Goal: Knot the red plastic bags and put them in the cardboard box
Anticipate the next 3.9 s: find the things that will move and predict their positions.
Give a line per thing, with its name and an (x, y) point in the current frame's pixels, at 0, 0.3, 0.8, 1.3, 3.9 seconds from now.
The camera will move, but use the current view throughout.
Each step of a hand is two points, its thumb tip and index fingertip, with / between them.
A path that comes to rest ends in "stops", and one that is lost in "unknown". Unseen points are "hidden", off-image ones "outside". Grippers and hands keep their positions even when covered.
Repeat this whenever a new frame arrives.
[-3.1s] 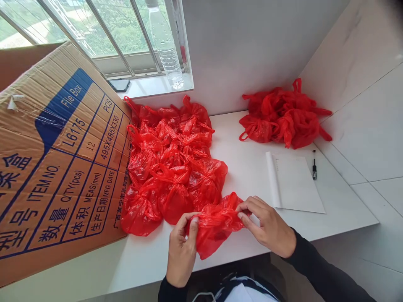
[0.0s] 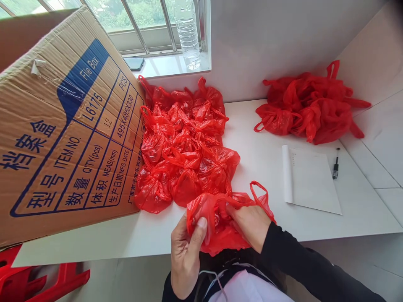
red plastic bag: (222, 223) (225, 222) (230, 222) (229, 216) (248, 242)
left hand: (200, 222)/(199, 210) (200, 220)/(203, 217) (208, 221)/(205, 205) (211, 221)/(206, 206) unknown
right hand: (237, 219)/(228, 212) (242, 219)/(242, 219) (246, 211)/(239, 204) (241, 195)/(242, 197) (253, 231)/(240, 214)

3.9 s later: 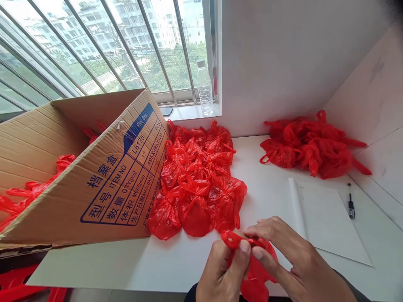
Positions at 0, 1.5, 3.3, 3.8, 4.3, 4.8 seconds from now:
red plastic bag: (253, 264) (247, 256) (243, 257) (201, 171) (196, 160) (192, 159)
right hand: (258, 254)/(246, 237) (261, 227)/(259, 230) (277, 235)/(276, 230) unknown

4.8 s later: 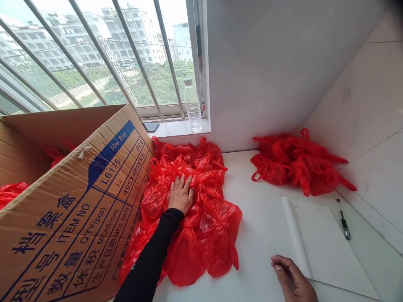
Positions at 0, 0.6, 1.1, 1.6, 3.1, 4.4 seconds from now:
red plastic bag: (271, 170) (271, 170) (271, 170) (264, 187) outside outside
left hand: (193, 188)/(191, 177) (203, 180)/(201, 169) (213, 210)/(215, 192) (224, 275)/(231, 257) outside outside
right hand: (277, 265)/(274, 261) (276, 258)/(270, 258) (278, 192)/(277, 184) (274, 194)/(272, 186) outside outside

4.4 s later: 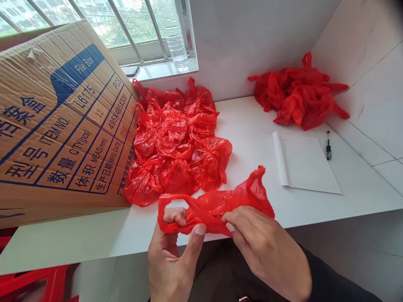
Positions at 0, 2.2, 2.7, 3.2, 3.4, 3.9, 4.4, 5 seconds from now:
red plastic bag: (220, 210) (207, 230) (221, 225) (215, 224) (209, 223) (238, 244) (226, 241) (221, 229)
left hand: (196, 223)/(186, 223) (177, 249)/(168, 223) unknown
right hand: (234, 228)/(222, 227) (236, 223)/(230, 226) (246, 210)/(239, 213) (281, 221)/(278, 201) (277, 198)/(275, 177) (250, 224)/(233, 220) (236, 206)/(231, 205) (233, 214)/(236, 215)

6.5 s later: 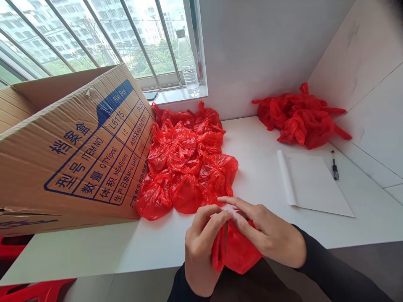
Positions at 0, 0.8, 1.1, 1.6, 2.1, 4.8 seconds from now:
red plastic bag: (238, 243) (238, 229) (234, 231) (236, 229) (243, 231) (206, 142)
left hand: (224, 226)/(237, 213) (203, 249)/(206, 220) (235, 245)/(237, 217) (236, 238)/(239, 217) (217, 239)/(214, 212) (216, 173)/(222, 157)
right hand: (233, 216)/(221, 213) (262, 199)/(264, 200) (245, 227)/(249, 226) (243, 231)/(239, 225) (277, 200)/(274, 213) (292, 138)/(291, 133)

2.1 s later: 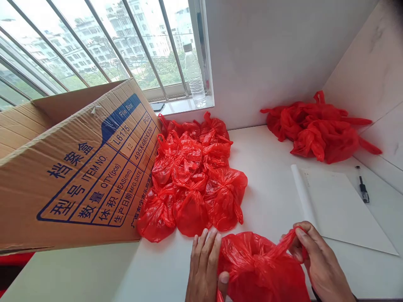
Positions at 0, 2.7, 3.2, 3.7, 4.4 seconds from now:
red plastic bag: (259, 270) (215, 155) stops
red plastic bag: (316, 140) (316, 140) (294, 187) (255, 271) (247, 257)
left hand: (228, 276)/(223, 240) (226, 194)/(233, 177) (223, 237)/(225, 223) (249, 278)/(250, 255) (231, 268)/(230, 243)
right hand: (299, 230)/(295, 245) (312, 152)/(309, 146) unknown

